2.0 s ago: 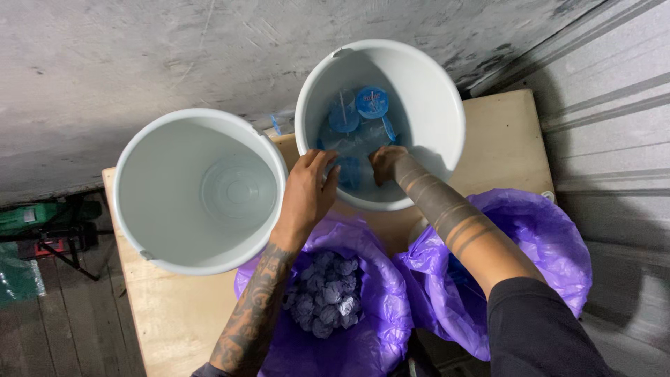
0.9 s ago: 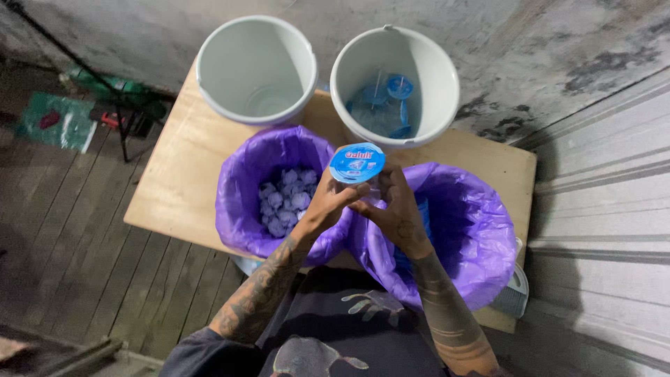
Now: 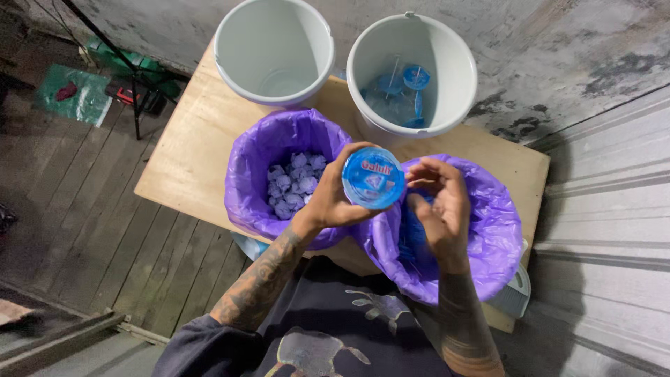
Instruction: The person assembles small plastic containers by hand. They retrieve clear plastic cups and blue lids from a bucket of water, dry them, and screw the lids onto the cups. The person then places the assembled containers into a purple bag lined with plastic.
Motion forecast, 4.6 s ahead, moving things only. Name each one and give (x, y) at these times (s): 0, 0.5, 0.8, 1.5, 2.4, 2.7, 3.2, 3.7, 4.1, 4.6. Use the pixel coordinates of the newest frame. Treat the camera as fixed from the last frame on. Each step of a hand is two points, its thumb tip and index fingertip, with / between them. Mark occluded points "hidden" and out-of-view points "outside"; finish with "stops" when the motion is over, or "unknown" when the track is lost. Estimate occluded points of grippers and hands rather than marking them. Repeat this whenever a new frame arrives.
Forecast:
clear plastic cup with blue rim: (372, 181) (331, 162) (313, 152) (310, 140) (298, 158) (294, 165) (292, 180) (300, 189) (318, 141) (313, 147)
blue printed film lid: (374, 178) (332, 159) (315, 149) (305, 132) (307, 157) (302, 163) (309, 177) (318, 189) (333, 139) (321, 144)
left hand: (382, 209)/(374, 148) (336, 193)/(336, 131) (321, 181)/(323, 124) (315, 168)/(316, 105) (299, 192)/(335, 155) (290, 199)/(333, 176) (300, 200)/(309, 211) (308, 200)/(329, 205) (312, 166)/(324, 103) (323, 172)/(327, 109)
right hand: (405, 197)/(418, 164) (314, 171)/(339, 138) (286, 155)/(314, 125) (282, 162)/(313, 119) (260, 180)/(275, 155) (266, 193)/(274, 158) (277, 204)/(285, 174) (278, 200)/(297, 193) (330, 127)/(333, 132) (315, 132)/(322, 127)

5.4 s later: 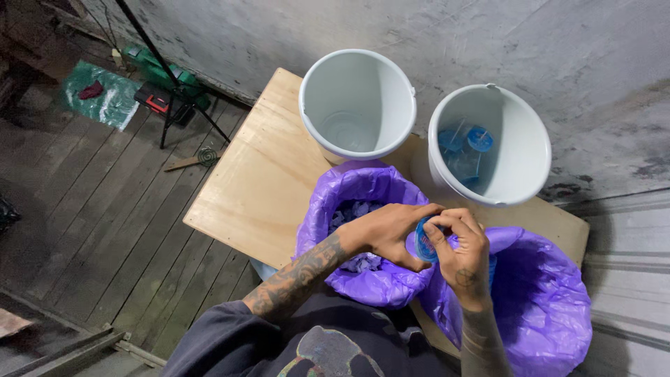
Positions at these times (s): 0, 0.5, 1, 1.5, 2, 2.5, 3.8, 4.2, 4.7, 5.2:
left hand: (422, 267)/(444, 214) (414, 264)/(434, 216) (412, 272)/(438, 222) (411, 273)/(437, 219) (411, 274)/(444, 235) (427, 267)/(447, 207) (427, 263)/(443, 205) (416, 265)/(437, 213) (417, 266)/(438, 215) (410, 270)/(435, 224)
right hand: (425, 228)/(431, 223) (416, 231)/(419, 225) (412, 245)/(416, 238) (410, 250)/(413, 239) (411, 244)/(415, 241) (426, 228)/(423, 222) (423, 227)/(423, 222) (417, 233)/(421, 225) (414, 234)/(417, 226) (410, 242)/(407, 238)

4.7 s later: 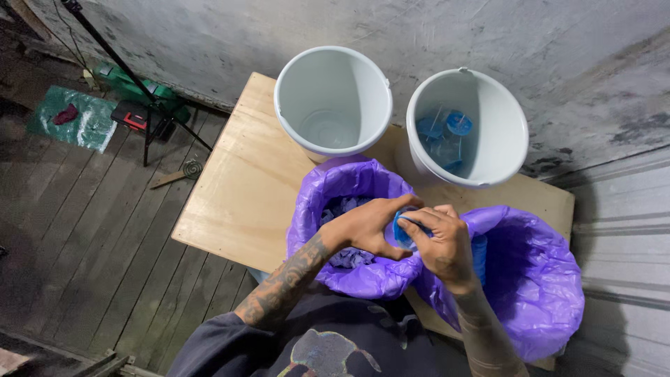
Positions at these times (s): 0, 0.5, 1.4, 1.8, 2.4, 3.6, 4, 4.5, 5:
blue printed film lid: (408, 225) (408, 233) (408, 236) (413, 241) (409, 242) (401, 246) (406, 237) (414, 241) (543, 283)
left hand: (406, 257)/(422, 205) (401, 261)/(420, 214) (399, 260)/(423, 216) (396, 255)/(423, 220) (396, 276)/(424, 223) (399, 264)/(428, 220) (398, 261)/(425, 214) (401, 263)/(422, 215) (419, 268)/(423, 204)
right hand: (401, 225)/(403, 217) (398, 233)/(396, 230) (392, 242)/(395, 233) (393, 239)/(397, 230) (398, 257)/(397, 257) (396, 251)/(398, 240) (396, 248)/(397, 231) (399, 240)/(400, 235) (538, 268)/(524, 269)

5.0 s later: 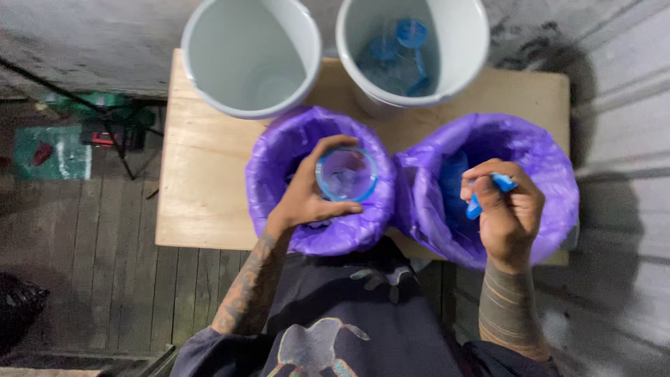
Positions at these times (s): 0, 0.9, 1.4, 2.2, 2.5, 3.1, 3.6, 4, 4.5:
clear plastic cup with blue rim: (345, 175) (533, 221) (538, 220) hidden hidden hidden hidden hidden hidden
left hand: (360, 212)/(351, 142) (543, 253)/(530, 191) (508, 225)/(493, 180) (451, 206)/(453, 179) (428, 204)/(433, 184) (353, 111)/(358, 87) (374, 51)/(383, 36) (374, 66)/(372, 57) (375, 67)/(371, 59)
right hand: (481, 178)/(470, 181) (514, 261)/(561, 195) (524, 248)/(570, 191) (528, 233)/(532, 211) (480, 217)/(481, 200) (412, 126)/(415, 115) (404, 58)/(411, 60) (401, 58)/(413, 58) (411, 56)/(417, 57)

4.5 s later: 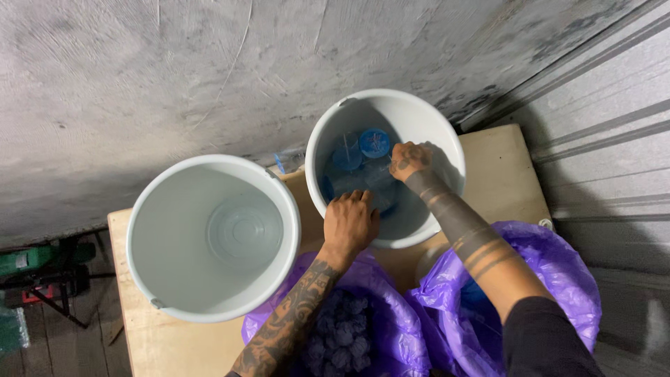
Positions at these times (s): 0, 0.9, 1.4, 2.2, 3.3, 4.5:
clear plastic cup with blue lid: hidden (480, 326) outside outside outside outside
left hand: (376, 211)/(368, 202) (489, 364)/(439, 281) outside outside outside outside
right hand: (394, 162)/(400, 162) (535, 358)/(533, 358) outside outside outside outside

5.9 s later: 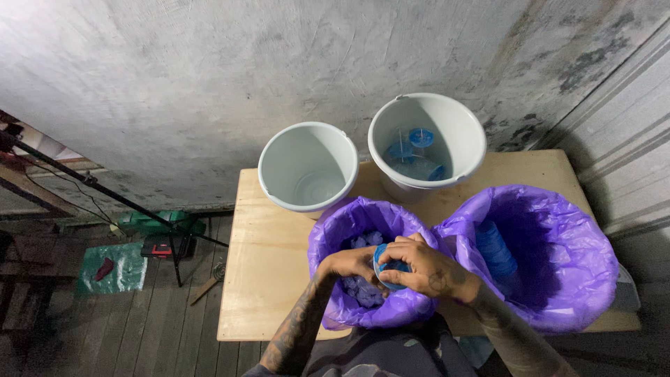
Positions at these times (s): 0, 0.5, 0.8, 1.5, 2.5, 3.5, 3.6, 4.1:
clear plastic cup with blue lid: (388, 266) (391, 254) (386, 253) (389, 262) (394, 279) (396, 250) (393, 249) (390, 251)
left hand: (377, 288)/(395, 270) (409, 279)/(403, 226) (397, 281)/(401, 231) (395, 291)/(399, 247) (394, 301)/(403, 276) (404, 279)/(395, 220) (404, 271)/(397, 218) (396, 276)/(397, 227)
right hand: (384, 279)/(381, 269) (382, 250)/(385, 248) (381, 258)/(384, 253) (385, 270)/(383, 262) (391, 283)/(389, 286) (391, 240)/(388, 245) (388, 241)/(386, 243) (386, 250)/(387, 241)

